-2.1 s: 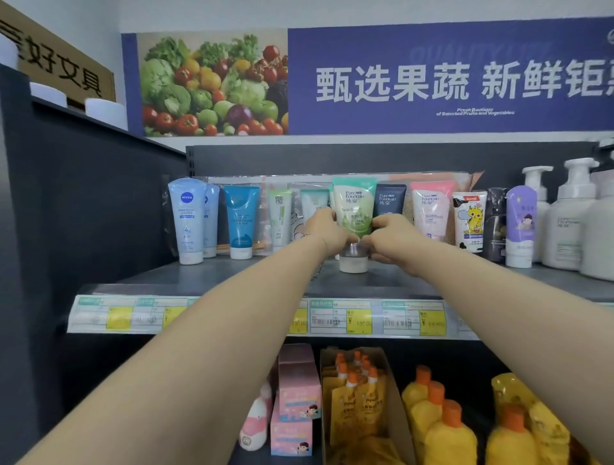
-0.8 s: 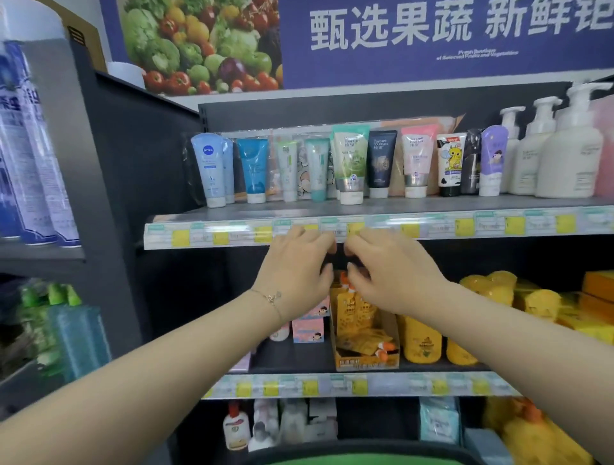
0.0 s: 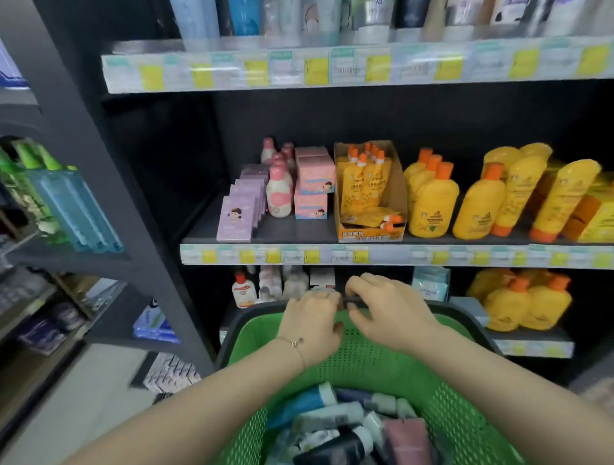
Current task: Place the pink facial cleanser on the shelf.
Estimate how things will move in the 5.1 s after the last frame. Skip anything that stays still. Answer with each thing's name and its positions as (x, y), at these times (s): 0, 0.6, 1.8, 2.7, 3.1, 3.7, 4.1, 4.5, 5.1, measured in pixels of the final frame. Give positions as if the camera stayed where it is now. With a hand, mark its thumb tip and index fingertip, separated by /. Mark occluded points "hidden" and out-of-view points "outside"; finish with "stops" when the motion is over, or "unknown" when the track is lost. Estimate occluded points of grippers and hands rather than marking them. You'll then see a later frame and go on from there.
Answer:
light green and white cleanser tube: (328, 417) (328, 417) (343, 403) (336, 350) (336, 310) (329, 162) (337, 71) outside outside
left hand: (342, 318)/(340, 301) (334, 393)/(331, 373) (332, 383)/(340, 377) (342, 313)/(333, 323) (328, 334)/(324, 311) (333, 201)/(319, 190) (341, 123)/(322, 118) (315, 25)/(295, 17) outside
right hand: (347, 302)/(350, 294) (356, 363)/(355, 354) (364, 413)/(361, 396) (338, 358)/(335, 353) (340, 318)/(328, 310) (335, 174)/(332, 163) (336, 95)/(346, 87) (308, 7)/outside outside

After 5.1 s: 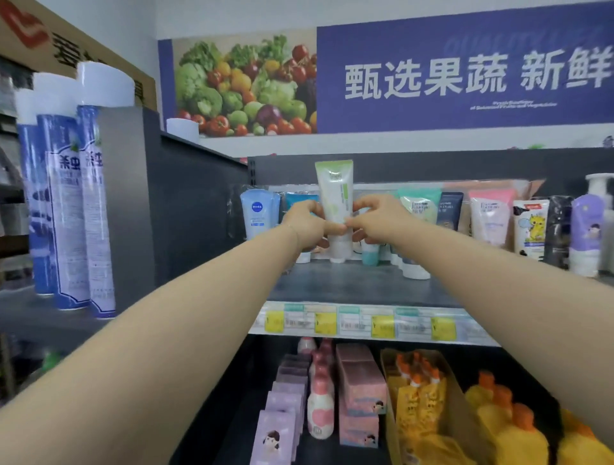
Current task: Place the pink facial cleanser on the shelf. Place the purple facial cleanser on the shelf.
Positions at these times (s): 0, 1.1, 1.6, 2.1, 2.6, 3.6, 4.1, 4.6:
light green and white cleanser tube: (337, 209) (335, 230) stops
left hand: (347, 230)/(331, 219) (329, 238)/(317, 225) (354, 248)/(347, 242) (396, 409)/(384, 395) outside outside outside outside
right hand: (344, 222)/(341, 214) (341, 240)/(346, 236) (371, 253)/(378, 254) (402, 417)/(406, 399) outside outside outside outside

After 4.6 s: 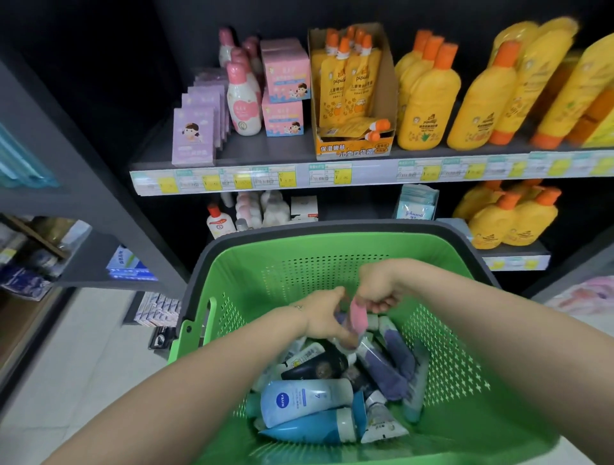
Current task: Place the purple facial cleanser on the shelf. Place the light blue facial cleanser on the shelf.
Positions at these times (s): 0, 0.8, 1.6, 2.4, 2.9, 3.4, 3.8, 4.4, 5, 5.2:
pink cleanser tube: (358, 318) (346, 275) (339, 94) outside outside outside outside outside stops
left hand: (363, 346)/(350, 306) (339, 245)/(337, 232) (352, 145)/(327, 96) outside outside outside outside outside outside (282, 89)/(285, 79)
right hand: (365, 306)/(371, 314) (339, 205)/(355, 225) (338, 137)/(341, 105) outside outside outside outside outside outside (278, 80)/(283, 78)

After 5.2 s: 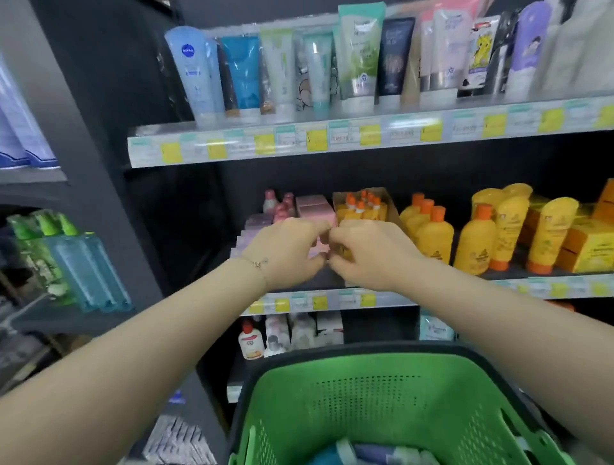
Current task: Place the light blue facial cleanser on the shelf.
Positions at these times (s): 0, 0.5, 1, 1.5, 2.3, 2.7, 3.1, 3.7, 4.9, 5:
purple cleanser tube: hidden outside outside outside outside (393, 458) (386, 383) (333, 264) (499, 37) (531, 16)
left hand: (326, 249)/(327, 241) (349, 359)/(347, 349) (372, 442)/(376, 430) outside/(371, 453) outside/(367, 460) outside/(366, 427) (384, 432)/(368, 386) (351, 290)/(345, 273) (502, 80)/(477, 73) (535, 60)/(510, 53)
right hand: (324, 246)/(326, 241) (352, 356)/(356, 354) outside outside outside (395, 451)/(385, 440) (382, 363)/(375, 361) (344, 257)/(345, 261) (493, 51)/(487, 57) (524, 31)/(516, 37)

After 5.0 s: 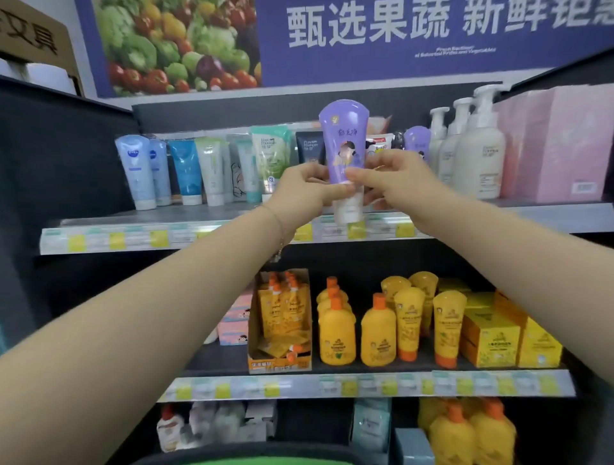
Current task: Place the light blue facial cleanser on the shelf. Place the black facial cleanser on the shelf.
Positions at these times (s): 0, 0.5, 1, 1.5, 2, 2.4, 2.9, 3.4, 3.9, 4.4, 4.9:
purple cleanser tube: (345, 158) (412, 136) (421, 151) (422, 158) stops
left hand: (355, 189)/(344, 180) (431, 158)/(417, 156) (436, 169)/(423, 167) (427, 176)/(424, 175) (399, 177)/(395, 177) (333, 193)/(331, 191) (231, 295)/(226, 293) (229, 439)/(228, 424) outside outside outside
right hand: (343, 168)/(353, 167) (431, 147)/(428, 139) (438, 162)/(424, 156) (429, 170)/(420, 170) (423, 170)/(416, 175) (334, 189)/(337, 184) (226, 295)/(234, 283) (235, 452)/(242, 438) outside outside outside

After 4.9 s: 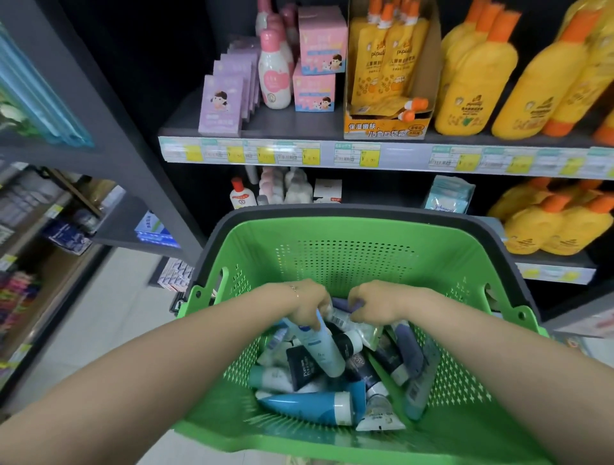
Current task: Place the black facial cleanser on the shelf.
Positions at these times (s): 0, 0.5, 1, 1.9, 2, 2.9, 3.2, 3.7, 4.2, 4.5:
light blue Nivea cleanser tube: (317, 343) (327, 258) (334, 210) outside outside outside outside outside outside outside
left hand: (322, 325)/(319, 315) (336, 239)/(327, 235) (322, 224)/(305, 182) (303, 33)/(292, 2) outside outside outside outside outside outside
right hand: (350, 316)/(353, 309) (330, 281)/(334, 258) (328, 233)/(324, 205) (285, 1)/outside outside outside outside outside outside outside

